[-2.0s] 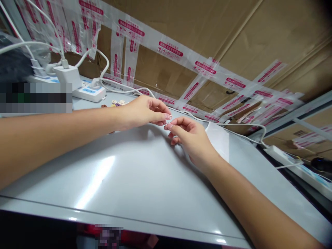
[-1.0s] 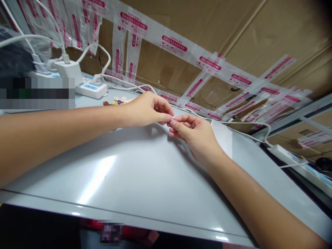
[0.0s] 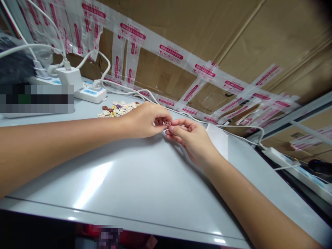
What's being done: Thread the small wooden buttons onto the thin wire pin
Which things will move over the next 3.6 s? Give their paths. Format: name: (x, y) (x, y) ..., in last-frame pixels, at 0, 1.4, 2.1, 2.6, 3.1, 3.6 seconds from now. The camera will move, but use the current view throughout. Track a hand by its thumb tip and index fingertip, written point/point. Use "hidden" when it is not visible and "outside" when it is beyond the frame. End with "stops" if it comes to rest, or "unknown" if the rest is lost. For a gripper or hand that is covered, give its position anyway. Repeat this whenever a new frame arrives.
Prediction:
left hand: (165, 127)/(172, 127) (162, 132)/(159, 133) (158, 132)/(160, 134) (162, 130)/(158, 127) (161, 139)/(161, 135) (159, 134)/(156, 136)
right hand: (167, 127)/(171, 124) (167, 133)/(174, 125) (167, 134)/(173, 126) (195, 120)/(197, 117) (207, 156)/(205, 157) (208, 151)/(210, 155)

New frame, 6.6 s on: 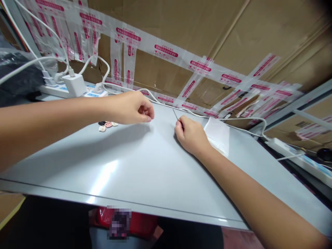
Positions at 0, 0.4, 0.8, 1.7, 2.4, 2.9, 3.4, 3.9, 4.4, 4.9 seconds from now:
small brown wooden button: hidden (157, 114) (160, 117) (161, 122) hidden hidden hidden (163, 123) (163, 122) (166, 126)
small screwdriver with red and clear handle: (177, 120) (168, 122) (168, 126) (167, 129) (167, 132) (166, 131) (166, 132) (168, 130) (168, 130) (180, 129)
left hand: (148, 121)/(149, 121) (157, 115)/(159, 113) (161, 118)/(161, 119) (161, 124)/(161, 123) (160, 126)/(161, 127) (161, 126)/(162, 126) (160, 127)/(161, 127) (161, 126)/(162, 127) (162, 126)/(163, 126) (165, 128)/(165, 129)
right hand: (178, 124)/(177, 128) (170, 126)/(168, 135) (168, 130)/(164, 137) (167, 133)/(177, 144) (168, 135)/(176, 146) (167, 135)/(177, 144) (168, 136)/(175, 146) (168, 135)/(171, 145) (168, 135)/(176, 144) (167, 128)/(169, 132)

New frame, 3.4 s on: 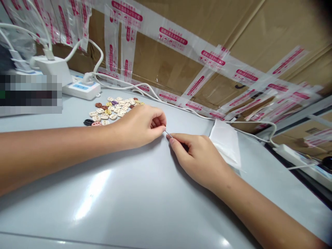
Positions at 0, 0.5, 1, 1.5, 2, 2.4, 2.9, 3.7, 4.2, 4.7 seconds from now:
small brown wooden button: hidden (166, 125) (166, 124) (170, 129) (175, 128) (171, 129) (170, 131) (169, 132) hidden hidden
small screwdriver with red and clear handle: (170, 136) (172, 134) (172, 134) (187, 133) (192, 132) (188, 134) (187, 134) (189, 147) hidden hidden
left hand: (163, 129)/(164, 130) (164, 129)/(165, 130) (165, 128)/(166, 128) (169, 131)/(168, 132) (168, 125)/(169, 130) (168, 132)/(168, 135) (166, 135)/(167, 138) (164, 136)/(166, 139) (164, 137)/(169, 131) (165, 131)/(145, 130)
right hand: (172, 141)/(181, 155) (172, 140)/(176, 154) (172, 140)/(182, 153) (171, 132)/(173, 137) (175, 131)/(177, 137) (170, 133)/(173, 139) (169, 132)/(172, 136) (167, 138)/(168, 132) (172, 133)/(175, 135) (172, 135)/(174, 136)

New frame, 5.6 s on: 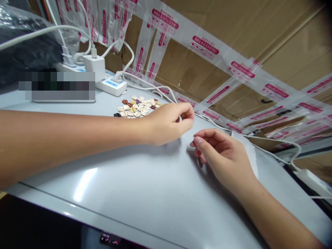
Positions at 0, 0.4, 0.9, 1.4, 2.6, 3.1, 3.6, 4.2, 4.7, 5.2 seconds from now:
small brown wooden button: hidden (195, 136) (193, 138) (192, 138) (197, 137) (203, 136) (196, 136) (192, 138) stops
left hand: (187, 124)/(190, 128) (190, 136)/(189, 140) (190, 141)/(186, 143) (189, 141)/(185, 142) (194, 142)/(192, 140) (194, 140)/(189, 138) (193, 139)/(188, 139) (184, 141)/(190, 139) (183, 134)/(188, 137) (185, 138)/(185, 140)
right hand: (194, 137)/(194, 140) (192, 137)/(193, 139) (192, 139)/(192, 142) (190, 139)/(191, 143) (195, 137)/(194, 142) (201, 135)/(201, 140) (194, 137)/(196, 139) (192, 138)/(193, 137) stops

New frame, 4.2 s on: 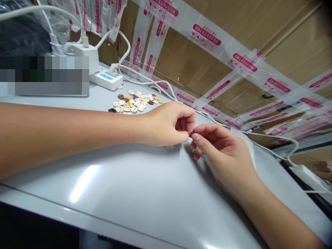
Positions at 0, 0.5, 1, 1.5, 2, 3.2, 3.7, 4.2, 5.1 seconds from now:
left hand: (183, 138)/(189, 135) (181, 130)/(187, 133) (184, 134)/(183, 137) (182, 132)/(183, 136) (183, 131)/(189, 135) (184, 135)/(188, 137) (183, 136)/(189, 137) (181, 141)/(187, 139) (184, 139)/(190, 141)
right hand: (191, 134)/(192, 134) (192, 133)/(194, 132) (192, 134)/(194, 132) (191, 134)/(196, 131) (190, 134)/(195, 132) (189, 134)/(193, 136) (190, 136)/(193, 136) (188, 141)/(188, 139) (190, 137)/(189, 137)

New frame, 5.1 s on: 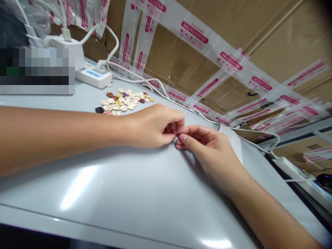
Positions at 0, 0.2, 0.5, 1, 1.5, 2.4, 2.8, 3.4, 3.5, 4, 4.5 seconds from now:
small brown wooden button: (178, 136) (178, 136) (180, 135) (181, 134) (185, 130) (184, 131) (182, 132) (178, 140) (178, 141) (178, 142) hidden
left hand: (173, 137)/(179, 139) (173, 136)/(179, 140) (174, 135)/(178, 139) (172, 134)/(180, 137) (177, 137)/(179, 137) (176, 132)/(179, 137) (174, 133)/(178, 139) (171, 139)/(175, 144) (171, 139)/(176, 145) (172, 140)/(174, 146) (169, 141)/(172, 149)
right hand: (179, 135)/(178, 135) (179, 136)/(179, 135) (180, 135)/(180, 134) (182, 133)/(182, 133) (186, 129)/(188, 130) (185, 133)/(187, 131) (187, 136)/(185, 132) (180, 143)/(183, 140) (180, 144)/(182, 140) (181, 146)/(181, 142) (182, 146)/(181, 144)

